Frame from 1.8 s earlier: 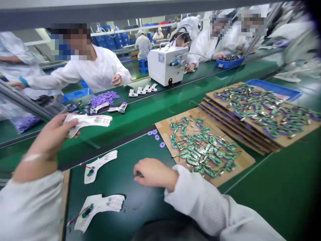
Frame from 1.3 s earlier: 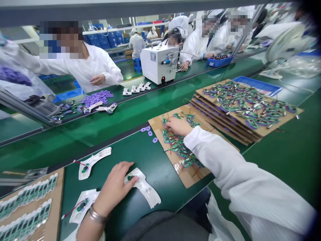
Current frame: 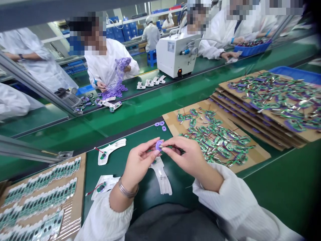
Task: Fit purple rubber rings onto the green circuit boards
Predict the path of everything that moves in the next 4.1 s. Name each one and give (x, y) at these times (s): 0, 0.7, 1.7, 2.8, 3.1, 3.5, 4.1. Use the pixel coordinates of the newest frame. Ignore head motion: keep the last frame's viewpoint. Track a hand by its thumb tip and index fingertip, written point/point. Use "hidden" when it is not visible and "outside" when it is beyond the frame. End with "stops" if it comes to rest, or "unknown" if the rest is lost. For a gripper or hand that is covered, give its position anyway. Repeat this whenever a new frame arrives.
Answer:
green circuit board: (169, 147) (166, 150) (161, 147) (186, 111) (184, 113) (183, 126) (167, 149)
purple rubber ring: (159, 145) (158, 149) (153, 147) (182, 99) (178, 99) (179, 107) (164, 138)
clear bag of purple rings: (49, 107) (49, 107) (49, 107) (161, 110) (157, 106) (153, 93) (153, 93)
left hand: (160, 151)/(160, 139) (161, 154)/(160, 145) (155, 151)/(154, 144) (150, 131)/(143, 124) (149, 131)/(141, 124) (150, 133)/(142, 125) (148, 136)/(148, 130)
right hand: (163, 148)/(161, 147) (169, 154)/(163, 156) (157, 147)/(154, 147) (178, 101)/(179, 100) (177, 101)/(178, 100) (179, 111)/(178, 111) (166, 139)/(163, 138)

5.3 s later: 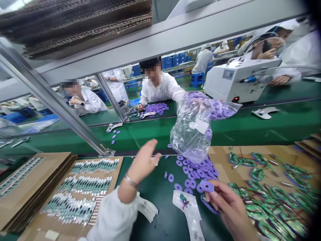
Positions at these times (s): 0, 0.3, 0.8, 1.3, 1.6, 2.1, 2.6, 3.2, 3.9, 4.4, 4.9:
white plastic housing shell: (191, 211) (191, 211) (191, 211) (191, 211) (191, 211) (191, 211) (191, 211) (191, 211) (191, 211) (191, 211) (194, 220)
green circuit board: (209, 203) (208, 201) (206, 198) (204, 195) (204, 198) (206, 199) (210, 197) (216, 194) (219, 206) (202, 211) (215, 206)
purple rubber ring: (207, 186) (207, 187) (208, 188) (208, 188) (204, 187) (201, 183) (203, 182) (213, 177) (205, 195) (189, 200) (204, 202)
purple rubber ring: hidden (165, 148) (165, 148) (165, 148) (165, 148) (144, 144) hidden hidden hidden hidden hidden
purple rubber ring: hidden hidden (155, 138) (155, 138) (155, 138) (155, 138) (149, 139) (182, 162) hidden hidden hidden
left hand: (158, 153)/(157, 140) (121, 132)/(114, 130) (115, 130)/(111, 131) (122, 136)/(119, 135) (129, 141)/(127, 140) (148, 147)/(146, 145) (147, 140)/(146, 139) (178, 161)/(177, 159) (178, 194)/(181, 190) (190, 208)/(191, 196) (178, 204)/(181, 187)

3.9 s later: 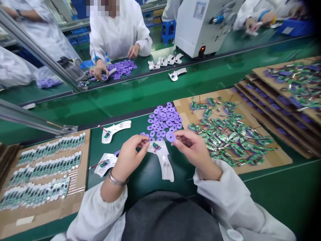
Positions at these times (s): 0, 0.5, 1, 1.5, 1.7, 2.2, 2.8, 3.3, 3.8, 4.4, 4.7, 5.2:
white plastic housing shell: (164, 157) (164, 157) (164, 157) (168, 162) (173, 172) (159, 151) (163, 160) (163, 167) (156, 177) (151, 160) stops
green circuit board: (181, 141) (168, 148) (178, 141) (164, 149) (161, 151) (157, 146) (166, 148) (169, 150) (163, 157) (152, 146) (150, 148) (154, 148)
purple rubber ring: (171, 137) (157, 144) (169, 142) (156, 149) (154, 150) (152, 147) (148, 147) hidden hidden (145, 145) (146, 144) (150, 145)
left hand: (149, 143)/(151, 140) (158, 150)/(159, 141) (151, 151)/(153, 139) (156, 155)/(157, 141) (158, 156)/(157, 143) (158, 155)/(158, 142) (150, 149)/(152, 143) (161, 158)/(160, 151) (162, 162)/(165, 158) (149, 149)/(147, 143) (147, 146)/(149, 139) (152, 150)/(150, 141)
right hand: (173, 140)/(171, 137) (161, 147)/(159, 147) (169, 146)/(168, 144) (159, 151)/(156, 151) (158, 150)/(155, 150) (157, 150)/(153, 150) (178, 145)/(173, 144) (168, 150)/(166, 149) (154, 147)/(146, 146) (154, 146)/(148, 144) (154, 147)/(154, 147) (152, 148)/(154, 151)

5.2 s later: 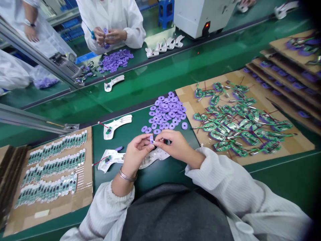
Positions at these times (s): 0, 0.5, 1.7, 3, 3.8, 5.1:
white plastic housing shell: (156, 155) (156, 151) (157, 158) (157, 158) (157, 141) (134, 60)
green circuit board: (156, 142) (155, 140) (156, 146) (161, 145) (152, 137) (124, 56)
purple rubber ring: (151, 139) (151, 138) (154, 140) (157, 142) (147, 139) hidden
left hand: (154, 145)/(151, 135) (153, 143)/(151, 136) (155, 145)/(155, 137) (161, 147)/(158, 139) (147, 146)/(146, 143) (110, 141)/(113, 135)
right hand: (154, 142)/(156, 145) (174, 133)/(172, 135) (159, 144)/(159, 147) (162, 146)/(162, 150) (168, 134)/(165, 123) (132, 58)/(134, 59)

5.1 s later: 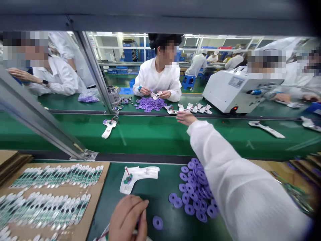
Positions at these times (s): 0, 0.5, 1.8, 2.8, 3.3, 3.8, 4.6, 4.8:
white plastic housing shell: (138, 175) (141, 175) (177, 227) outside outside stops
green circuit board: (169, 108) (179, 119) hidden hidden hidden hidden hidden hidden
green circuit board: hidden hidden (257, 224) outside outside outside outside outside
left hand: (140, 211)/(149, 204) (133, 197)/(134, 189) outside/(161, 199) outside outside outside outside outside
right hand: (176, 112)/(175, 113) (206, 227)/(197, 219) (256, 227)/(255, 228) outside outside outside outside outside

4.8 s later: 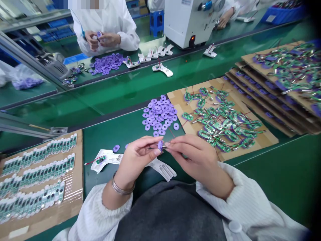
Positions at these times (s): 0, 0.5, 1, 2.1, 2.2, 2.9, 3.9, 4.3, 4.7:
white plastic housing shell: (160, 166) (160, 166) (155, 163) (152, 143) (153, 143) (144, 140) (119, 58) (122, 59) (120, 64)
green circuit board: (171, 146) (169, 145) (173, 158) (151, 153) (152, 150) (137, 133) (115, 63) hidden hidden
purple rubber ring: (160, 145) (157, 144) (166, 160) (147, 153) (147, 151) (143, 133) hidden hidden hidden
left hand: (163, 151)/(162, 139) (159, 150)/(160, 139) (143, 172)/(140, 153) (154, 159)/(153, 138) (150, 155)/(153, 138) (128, 136)/(128, 130) (116, 59)/(116, 62) (121, 54)/(117, 55) (107, 80)/(102, 79)
right hand: (170, 148)/(166, 151) (161, 145)/(158, 144) (166, 155)/(166, 159) (155, 152)/(149, 152) (155, 151)/(149, 153) (153, 150)/(148, 137) (149, 145)/(145, 145) stops

